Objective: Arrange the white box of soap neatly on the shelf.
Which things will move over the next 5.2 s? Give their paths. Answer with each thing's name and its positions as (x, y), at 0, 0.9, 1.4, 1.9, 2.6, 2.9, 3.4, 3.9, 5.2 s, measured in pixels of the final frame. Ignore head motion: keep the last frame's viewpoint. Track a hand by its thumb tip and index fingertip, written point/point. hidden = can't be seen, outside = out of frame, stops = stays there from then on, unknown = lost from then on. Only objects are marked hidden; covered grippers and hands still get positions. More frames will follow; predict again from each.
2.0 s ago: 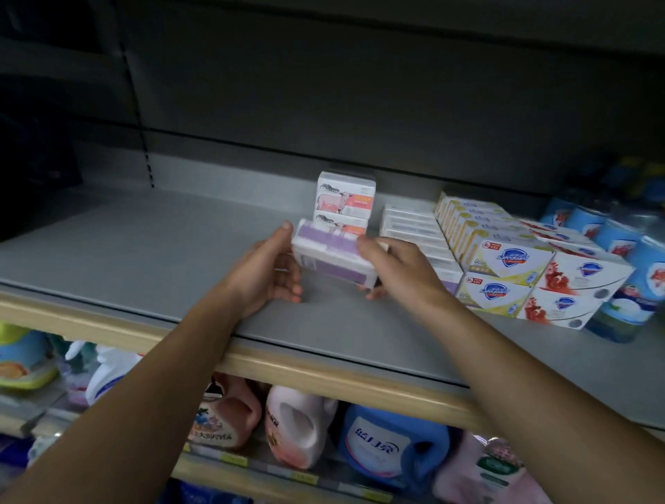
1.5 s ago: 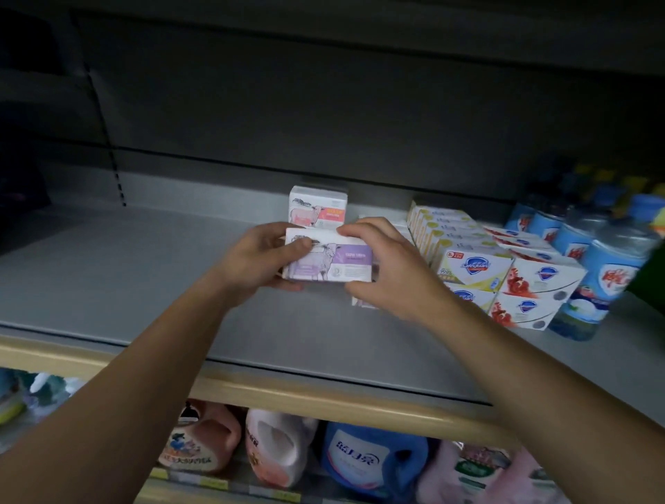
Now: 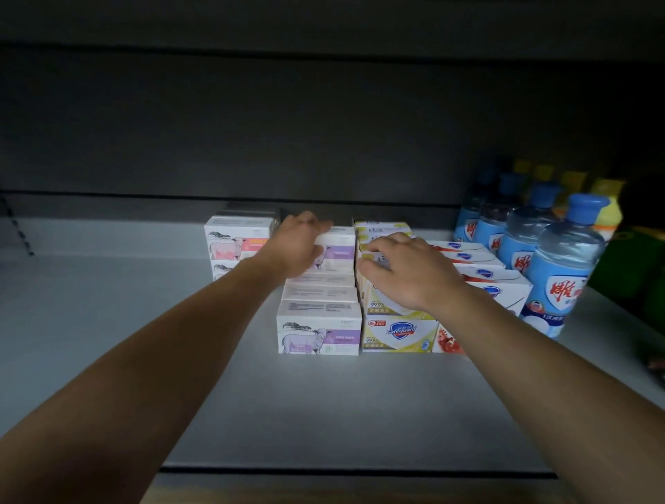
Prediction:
white and purple soap box: (330, 249) (204, 252) (204, 252) (204, 252) (204, 252) (204, 252) (204, 252) (204, 252) hidden
white and pink soap box: (237, 239) (224, 240) (188, 259) (185, 288) (186, 299) (262, 270) (283, 268) (286, 247) (253, 238)
left hand: (319, 242)/(328, 214) (184, 284)/(180, 274) (184, 272)/(162, 243) (167, 257)/(188, 276) (214, 301)/(216, 269) (233, 313)/(234, 304) (245, 333)/(246, 314) (246, 328)/(243, 310) (200, 278)/(181, 258)
right hand: (359, 256)/(366, 241) (240, 253)/(248, 217) (212, 264)/(217, 228) (208, 280)/(234, 290) (231, 295)/(230, 252) (301, 261)/(307, 228) (320, 263)/(322, 223) (312, 259)/(313, 215) (248, 237)/(249, 213)

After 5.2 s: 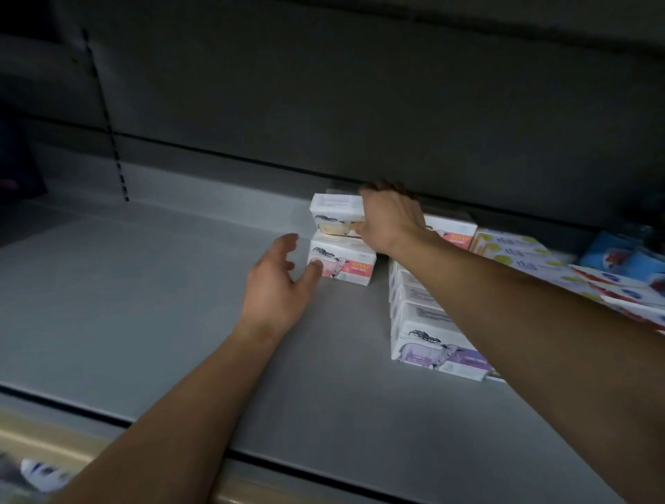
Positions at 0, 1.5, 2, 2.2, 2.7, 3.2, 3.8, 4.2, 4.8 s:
white and orange soap box: (343, 216) (355, 264) (367, 272) (403, 244) (434, 248) (448, 239) stops
white and pink soap box: (342, 261) (342, 261) (342, 261) (342, 261) (342, 261) (339, 263) (332, 267) (337, 271) (349, 281)
left hand: (316, 260)/(296, 233) (345, 290)/(341, 249) (362, 293)/(356, 248) (345, 287)/(338, 259) (352, 322)/(339, 294) (334, 307)/(325, 289) (320, 268)/(306, 237) (309, 247)/(315, 251) (322, 251)/(331, 262)
right hand: (360, 222)/(362, 196) (374, 281)/(367, 238) (382, 286)/(378, 241) (417, 253)/(416, 217) (447, 232)/(448, 227) (343, 256)/(343, 231) (341, 268)/(332, 237) (355, 296)/(354, 236) (370, 299)/(364, 250)

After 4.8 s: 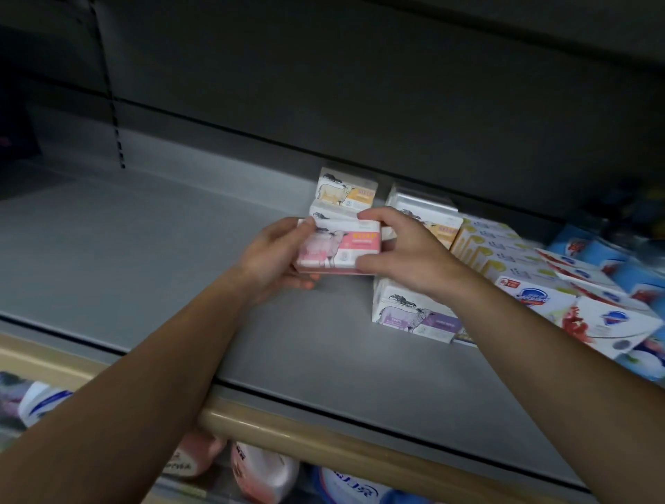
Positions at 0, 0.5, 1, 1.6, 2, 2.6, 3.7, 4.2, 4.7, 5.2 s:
white and pink soap box: (339, 246) (409, 229) (430, 240) (435, 233) stops
white and pink soap box: (330, 212) (330, 212) (330, 212) (330, 212) (330, 212) (325, 225) (306, 230) (320, 233) (411, 228) (426, 244)
left hand: (315, 220)/(323, 233) (388, 227)/(389, 202) (418, 228)/(417, 199) (361, 232)/(355, 216) (288, 265)/(276, 247) (289, 260)/(280, 255) (265, 201)/(279, 246) (297, 234)/(300, 199) (394, 239)/(396, 201) (404, 240)/(410, 209)
right hand: (356, 264)/(353, 221) (478, 229)/(477, 227) (486, 246)/(484, 235) (440, 222)/(446, 203) (321, 231)/(329, 206) (334, 238)/(337, 203) (321, 204)/(327, 236) (344, 243)/(347, 210) (437, 245)/(441, 208) (483, 228)/(488, 213)

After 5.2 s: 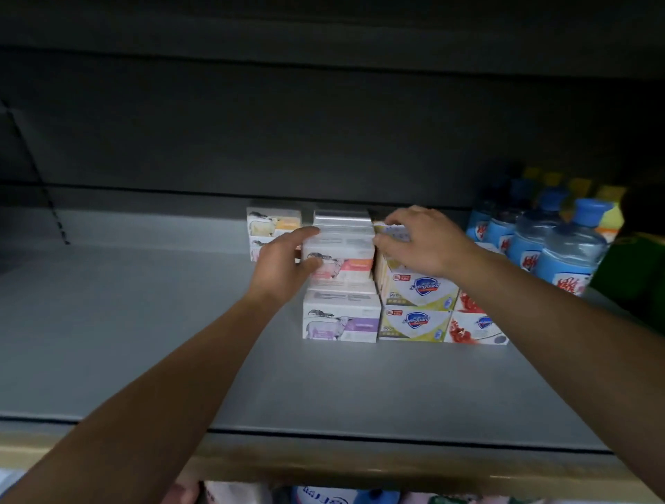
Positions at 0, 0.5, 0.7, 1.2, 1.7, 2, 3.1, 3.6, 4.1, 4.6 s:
white and orange soap box: (273, 222) (273, 222) (273, 222) (267, 222) (259, 223) (256, 259) (326, 298) (344, 274) stops
left hand: (318, 259)/(318, 230) (324, 255)/(322, 227) (304, 250)/(298, 229) (227, 268)/(225, 262) (227, 257)/(214, 246) (235, 255)/(235, 240) (311, 286)/(309, 281) (325, 274)/(324, 243) (309, 261)/(304, 235) (175, 307)/(167, 304)
right hand: (373, 235)/(383, 219) (378, 254)/(385, 241) (357, 238)/(366, 225) (268, 229)/(276, 206) (266, 225)/(264, 207) (259, 257)/(256, 234) (346, 327)/(336, 266) (394, 278)/(402, 246) (365, 254)/(377, 230) (226, 272)/(237, 242)

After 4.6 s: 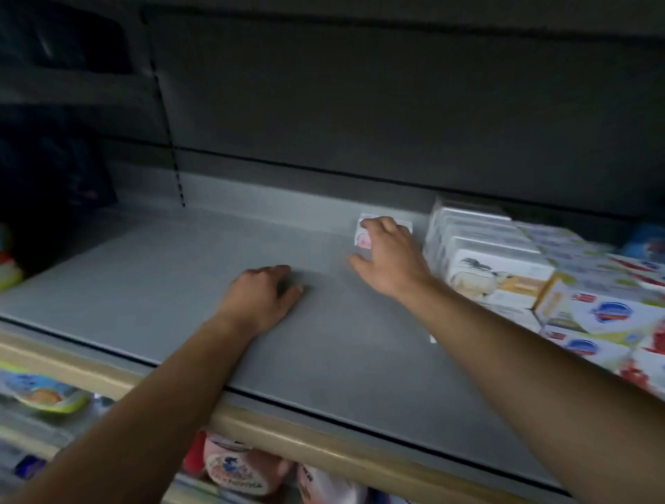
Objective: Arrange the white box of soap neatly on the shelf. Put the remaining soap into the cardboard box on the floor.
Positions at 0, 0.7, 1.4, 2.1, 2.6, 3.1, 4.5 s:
white and pink soap box: (374, 232) (371, 237) (361, 295) (471, 339) (503, 286) (501, 288) (580, 315)
left hand: (305, 285)/(289, 279) (303, 278)/(299, 286) (324, 275)/(335, 295) (459, 317)/(446, 318) (497, 277)/(489, 246) (500, 288)/(492, 250) outside
right hand: (352, 256)/(363, 225) (364, 241)/(368, 220) (381, 333)/(377, 269) (521, 385)/(501, 320) (588, 319)/(598, 272) (584, 323)/(596, 271) outside

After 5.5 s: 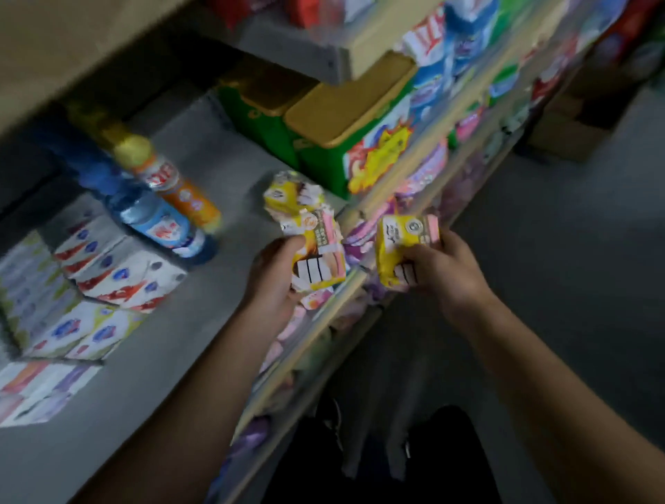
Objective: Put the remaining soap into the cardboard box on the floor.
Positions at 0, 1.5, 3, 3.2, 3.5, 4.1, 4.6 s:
crumpled yellow and white soap pack: (315, 249) outside (565, 142) (574, 132) (572, 135) (572, 135) hidden
yellow soap pack: (407, 250) outside (572, 131) (579, 122) (578, 122) (578, 122) hidden
left hand: (305, 241)/(314, 240) outside (567, 137)/(560, 141) (576, 126)/(568, 133) outside outside outside
right hand: (398, 251)/(402, 239) outside (575, 125)/(567, 122) (586, 116)/(575, 113) outside outside outside

